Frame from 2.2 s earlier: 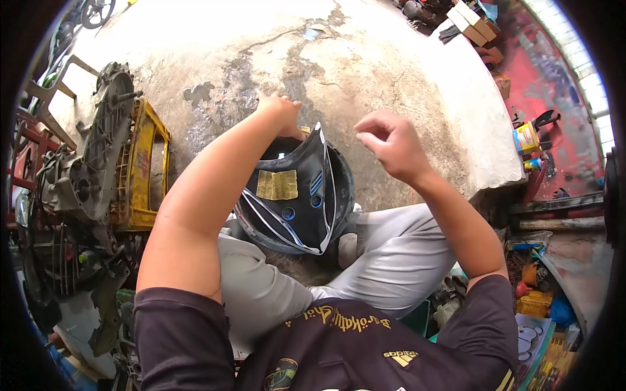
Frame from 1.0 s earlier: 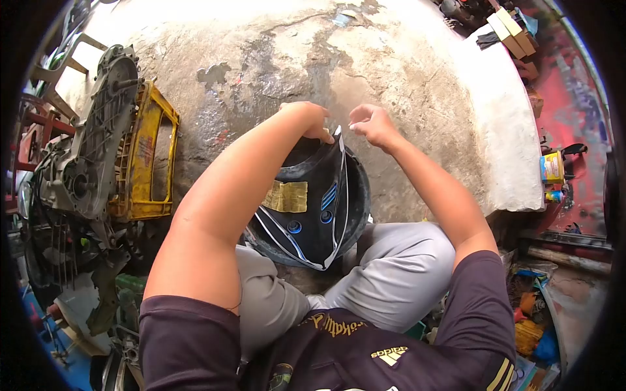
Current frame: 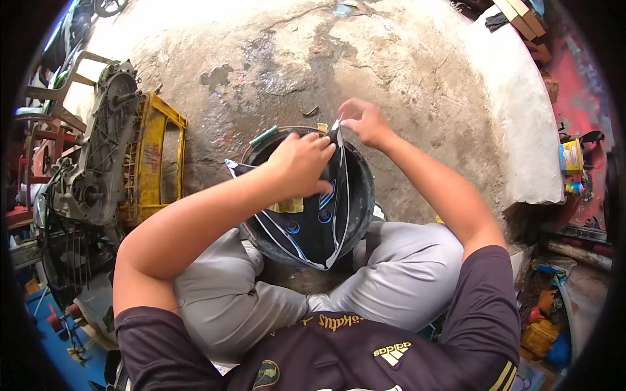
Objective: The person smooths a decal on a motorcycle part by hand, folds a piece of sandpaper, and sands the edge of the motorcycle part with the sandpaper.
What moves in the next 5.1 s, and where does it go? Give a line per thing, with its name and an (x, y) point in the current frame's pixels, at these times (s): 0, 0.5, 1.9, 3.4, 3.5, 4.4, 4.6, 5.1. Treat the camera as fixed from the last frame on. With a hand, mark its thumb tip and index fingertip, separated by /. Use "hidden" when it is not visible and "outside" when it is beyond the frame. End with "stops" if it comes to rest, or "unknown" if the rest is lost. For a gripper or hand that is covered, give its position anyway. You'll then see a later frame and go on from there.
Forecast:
small folded piece of sandpaper: (341, 123) (340, 122) (339, 123) (334, 133) stops
left hand: (325, 191)/(330, 148) (315, 218)/(326, 151) stops

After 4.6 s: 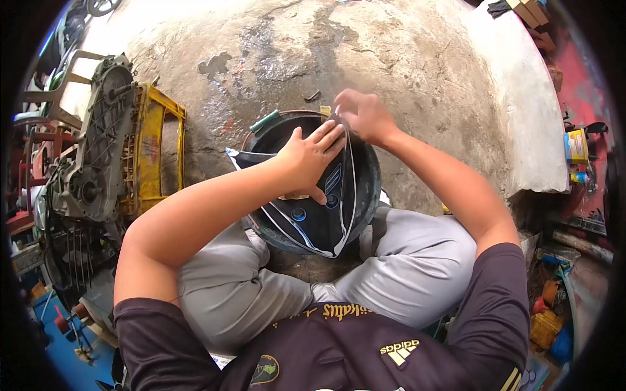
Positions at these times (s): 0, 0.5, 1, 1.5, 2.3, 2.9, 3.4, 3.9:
right hand: (346, 110)/(340, 103) (343, 106)/(339, 99) (343, 107)/(338, 100) (343, 109)/(337, 100) (345, 98)/(338, 89) (348, 105)/(340, 98) (343, 100)/(335, 84) (344, 103)/(340, 90)

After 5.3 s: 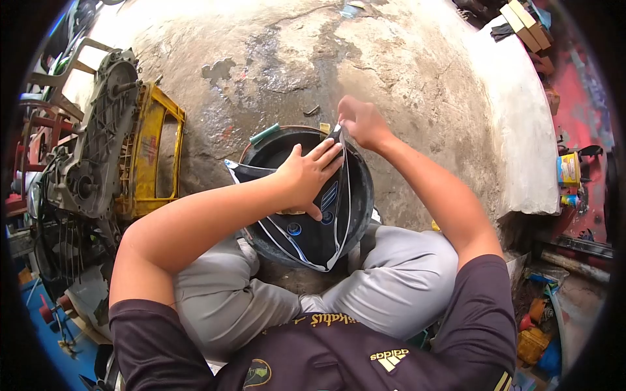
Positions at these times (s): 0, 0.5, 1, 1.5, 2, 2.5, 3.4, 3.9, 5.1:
small folded piece of sandpaper: (340, 123) (338, 128) (338, 128) (338, 133) (339, 132) (336, 134) (337, 136) (335, 132) (344, 140)
right hand: (341, 119)/(341, 112) (341, 123)/(341, 117) (342, 121)/(339, 115) (342, 124)/(340, 120) (341, 126)/(341, 121) (342, 124)/(341, 121) (342, 129)/(341, 126) (336, 127)/(336, 123) (346, 131)/(343, 130)

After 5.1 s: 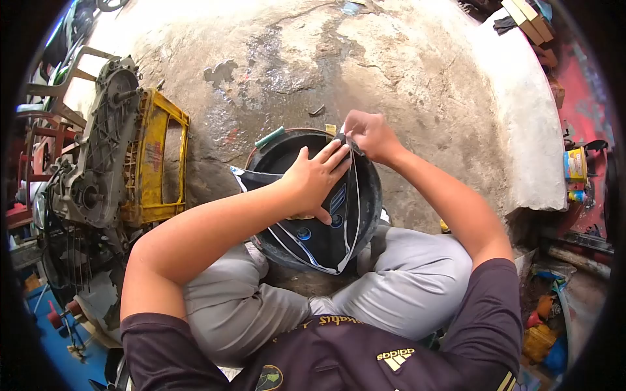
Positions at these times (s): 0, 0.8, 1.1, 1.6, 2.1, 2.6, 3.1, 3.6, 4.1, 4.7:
right hand: (352, 133)/(349, 131) (342, 127)/(343, 125) (341, 126)/(342, 123) (343, 129)/(345, 125) stops

